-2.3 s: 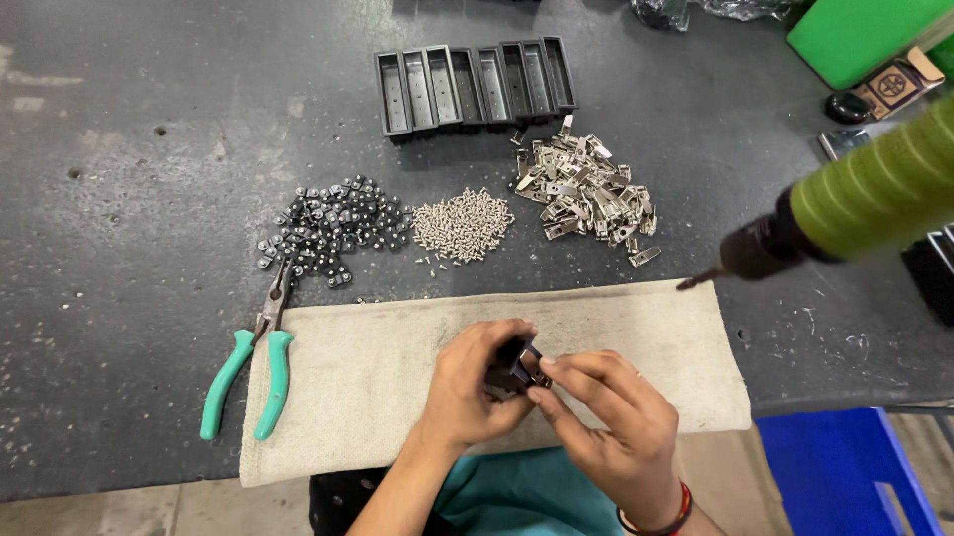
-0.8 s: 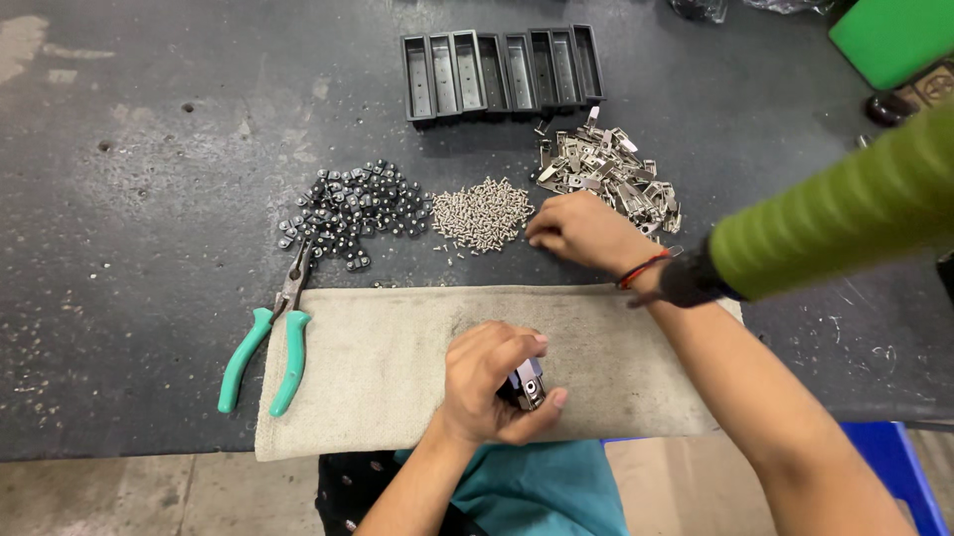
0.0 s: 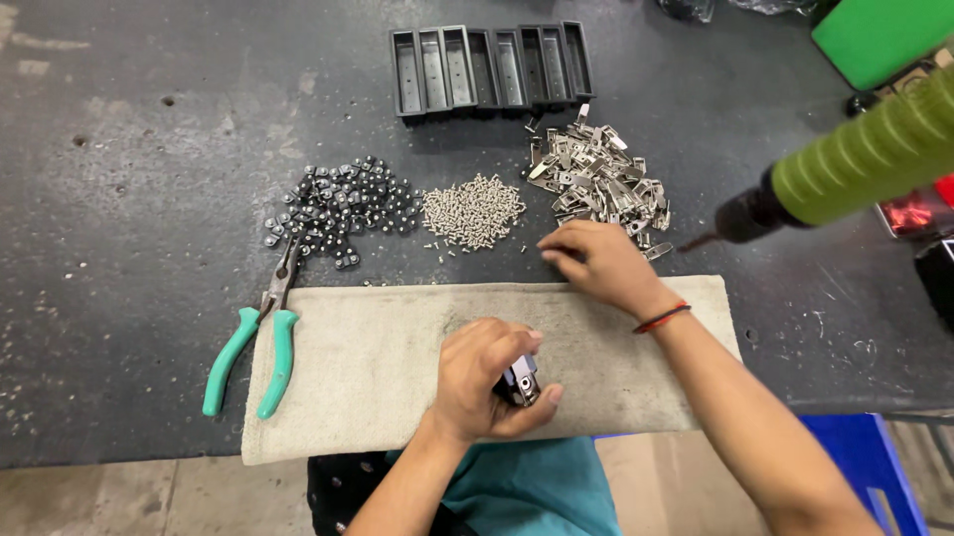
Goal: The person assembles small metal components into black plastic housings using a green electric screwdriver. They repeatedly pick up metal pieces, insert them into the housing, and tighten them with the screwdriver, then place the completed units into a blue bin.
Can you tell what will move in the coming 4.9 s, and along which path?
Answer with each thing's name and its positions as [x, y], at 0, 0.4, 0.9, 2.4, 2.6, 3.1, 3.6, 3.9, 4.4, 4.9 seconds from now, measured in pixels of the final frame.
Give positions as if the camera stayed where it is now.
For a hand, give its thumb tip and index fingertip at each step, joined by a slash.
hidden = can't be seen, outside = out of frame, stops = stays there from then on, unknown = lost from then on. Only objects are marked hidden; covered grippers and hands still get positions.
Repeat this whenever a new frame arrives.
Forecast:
green electric screwdriver: [850, 167] [850, 167] [850, 167] [850, 167] [850, 167] [794, 86] [763, 378] [745, 377] [721, 376] [658, 372]
black plastic housing: [514, 381] [521, 374] [520, 373] [516, 374] [517, 374] [521, 371] [520, 371] [517, 374] [516, 374] [474, 339]
silver metal clip: [525, 380] [530, 369] [529, 371] [526, 370] [527, 371] [530, 366] [529, 366] [527, 368] [527, 368] [517, 360]
left hand: [559, 381]/[532, 336] [564, 371]/[532, 327] [565, 372]/[531, 326] [564, 377]/[529, 326] [563, 376]/[528, 326] [565, 368]/[531, 324] [560, 371]/[528, 323] [559, 371]/[527, 324] [557, 372]/[528, 324] [548, 357]/[519, 318]
right hand: [546, 256]/[542, 246] [522, 249]/[525, 244] [561, 366]/[566, 349] [554, 395]/[539, 369] [553, 389]/[548, 367] [732, 100]/[738, 95] [735, 382]/[738, 347] [718, 378]/[719, 346] [687, 375]/[709, 334] [672, 397]/[688, 351]

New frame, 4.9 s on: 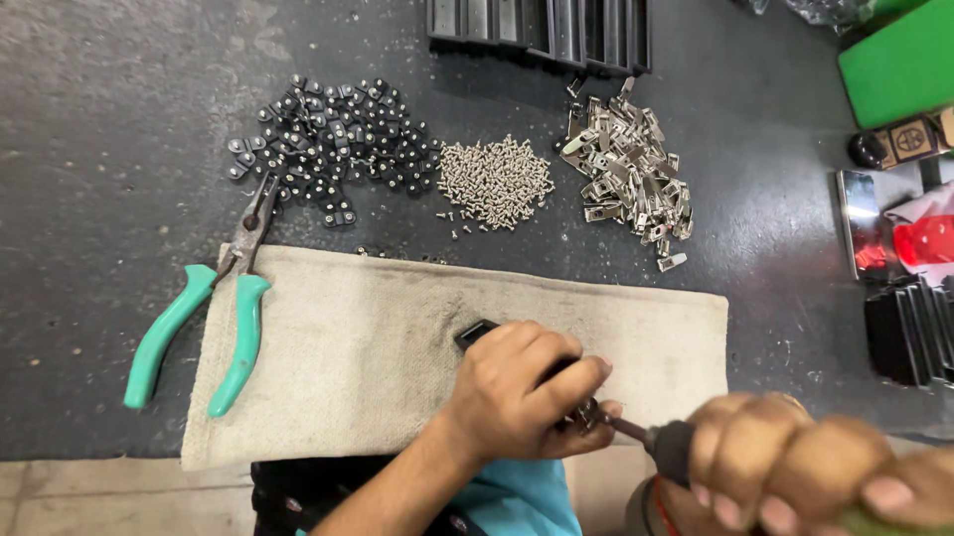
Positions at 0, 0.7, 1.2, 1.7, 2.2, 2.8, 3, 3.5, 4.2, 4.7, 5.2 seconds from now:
green electric screwdriver: [820, 499] [850, 517] hidden hidden hidden hidden hidden outside outside outside outside
black plastic housing: [529, 372] [525, 376] [578, 445] [609, 478] [550, 454] [527, 361] [549, 372] [545, 357] [541, 355] [536, 358] [544, 351]
silver metal clip: [586, 411] [574, 415] [596, 442] [626, 471] [528, 455] hidden hidden hidden hidden hidden hidden
left hand: [619, 410]/[602, 365] [607, 415]/[593, 371] [628, 446]/[588, 345] [642, 506]/[662, 444] outside/[599, 454] [591, 368]/[555, 319] [599, 374]/[572, 328] [592, 367]/[563, 310] [588, 363]/[556, 309] [588, 364]/[545, 313] [591, 358]/[553, 308]
right hand: [829, 529]/[882, 493] [836, 516]/[833, 451] [772, 510]/[839, 465] [598, 498]/[636, 478] [609, 380]/[565, 357] [935, 473]/outside outside outside [919, 427]/[905, 352] [817, 209]/[741, 232] [560, 214]/[564, 199]

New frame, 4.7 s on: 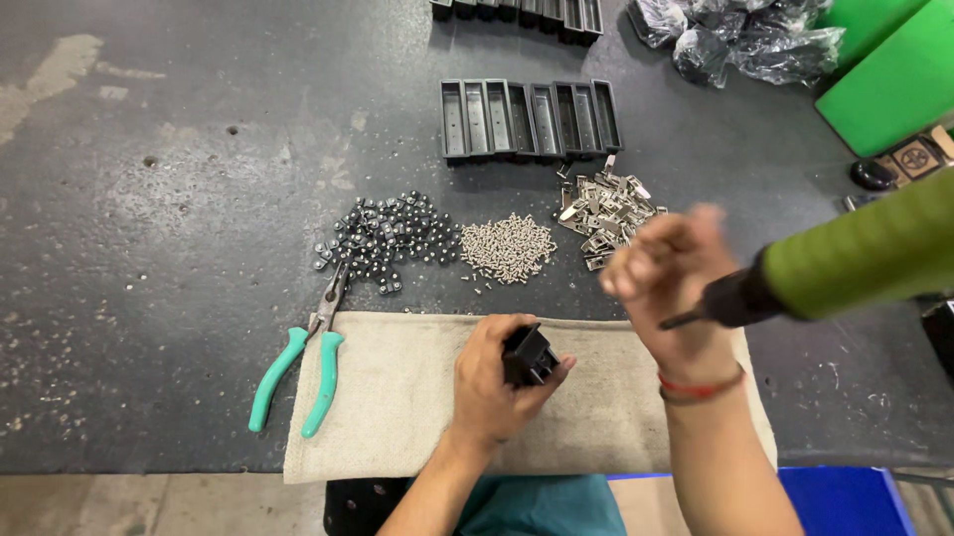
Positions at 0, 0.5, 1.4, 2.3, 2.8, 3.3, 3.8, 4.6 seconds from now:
silver metal clip: hidden hidden hidden [590, 284] [549, 356] [548, 358] [555, 360] [551, 346]
right hand: [700, 217]/[649, 242] [556, 263]/[558, 251] [587, 279]/[593, 259] [610, 290]/[600, 273] [573, 338]/[553, 328] [562, 341]/[541, 327] [551, 377]/[546, 344] [551, 374]/[567, 355]

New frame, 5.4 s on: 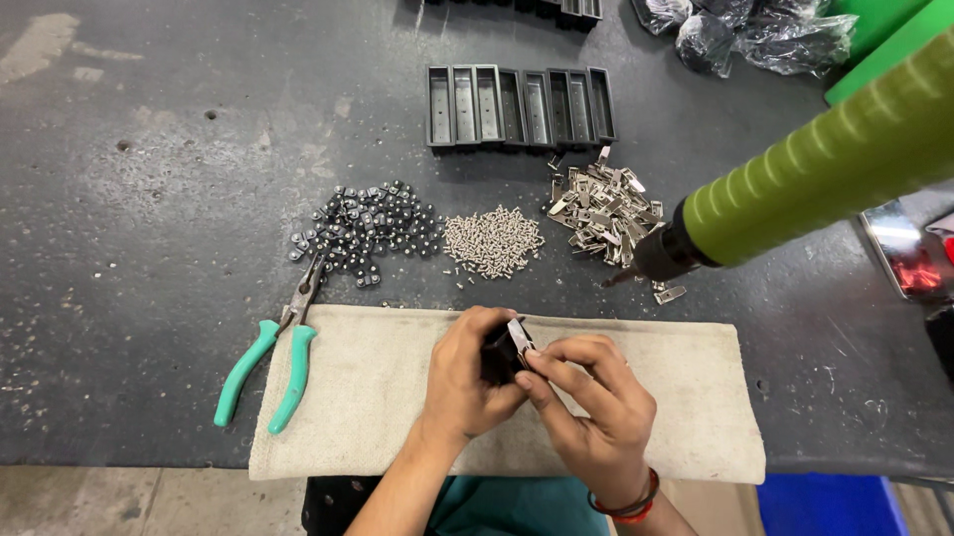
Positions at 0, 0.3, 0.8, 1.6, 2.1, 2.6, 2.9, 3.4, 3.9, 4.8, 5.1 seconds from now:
silver metal clip: [520, 341] [520, 339] [522, 347] [521, 341] [506, 350] stops
left hand: [536, 368]/[506, 311] [534, 366]/[506, 312] [535, 369]/[509, 315] [547, 356]/[517, 292] [547, 353]/[504, 307] [547, 361]/[511, 310] [544, 361]/[509, 310] [541, 361]/[507, 307] [541, 361]/[509, 306] [534, 362]/[503, 307] [538, 365]/[501, 308]
right hand: [521, 379]/[533, 353] [524, 379]/[534, 349] [525, 378]/[541, 349] [523, 371]/[541, 347] [562, 334]/[556, 311] [537, 259]/[540, 251] [551, 314]/[552, 303] [531, 371]/[525, 345] [524, 367]/[513, 342] [522, 382]/[513, 357] [524, 381]/[513, 357]

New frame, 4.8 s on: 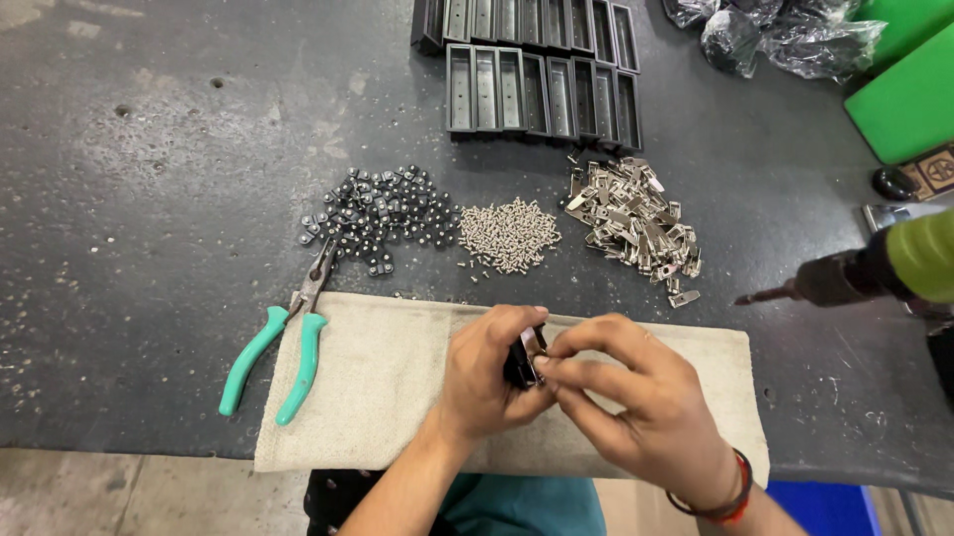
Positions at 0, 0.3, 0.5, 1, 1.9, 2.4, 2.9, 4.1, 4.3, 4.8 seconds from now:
green electric screwdriver: [902, 262] [902, 262] [902, 262] [898, 250] [797, 385] [789, 380] [749, 373] [885, 331] [761, 123] [761, 123]
black plastic housing: [523, 359] [522, 363] [522, 363] [526, 363] [529, 360] [527, 359] [519, 355] [524, 361] [606, 449] [553, 439]
silver metal clip: [534, 354] [533, 356] [534, 357] [537, 359] [540, 356] [539, 356] [539, 357] [543, 356] [622, 450] [535, 441]
left hand: [563, 369]/[536, 311] [569, 372]/[536, 312] [572, 368]/[538, 311] [576, 370]/[538, 314] [578, 373]/[543, 312] [577, 371]/[542, 312] [569, 369]/[536, 313] [578, 364]/[529, 279] [607, 456]/[612, 342] [567, 445]/[530, 360]
right hand: [554, 391]/[548, 366] [557, 390]/[548, 366] [586, 400]/[584, 373] [877, 268]/[886, 252] [756, 382]/[761, 348] [738, 371]/[745, 341] [679, 367]/[708, 336] [825, 481]/[866, 390] [653, 506]/[693, 440] [713, 521]/[715, 487]

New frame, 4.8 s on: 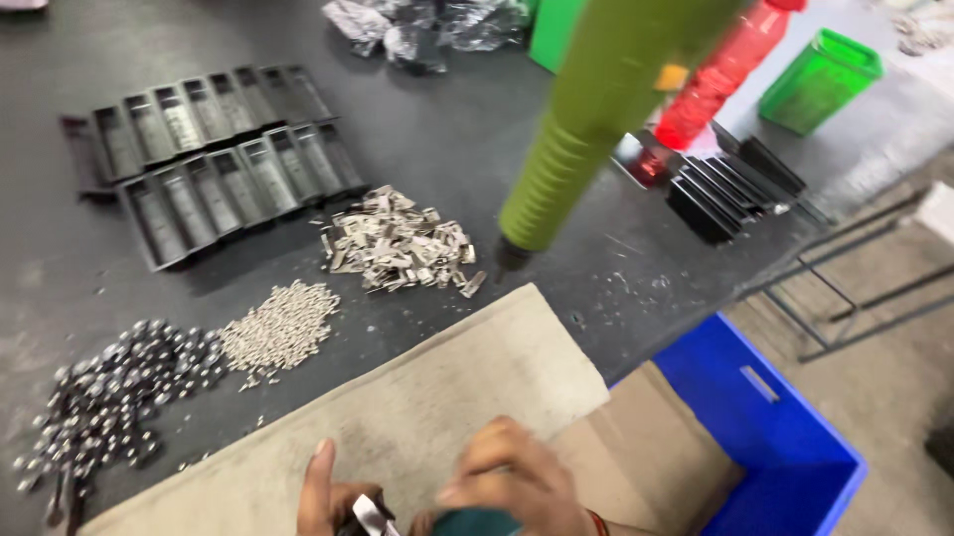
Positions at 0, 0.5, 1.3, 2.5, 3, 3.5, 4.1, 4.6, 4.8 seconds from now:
black plastic housing: [362, 520] hidden hidden [706, 226] [703, 222] [695, 231] [695, 231] hidden hidden
black plastic housing: [152, 223] [152, 223] [152, 223] [152, 223] [152, 223] [152, 223] [145, 239] [299, 480] [341, 493]
left hand: [411, 497]/[335, 447] [387, 471]/[373, 459] [370, 460]/[382, 471] [417, 445]/[384, 406] [424, 445]/[401, 411] [328, 406]/[307, 376] [175, 260]/[132, 267] outside outside
right hand: [461, 526]/[450, 495] [497, 528]/[459, 494] [448, 523]/[445, 527] [702, 250]/[730, 243] [717, 234]/[757, 235] [543, 313]/[547, 300] [529, 326]/[534, 318] stops

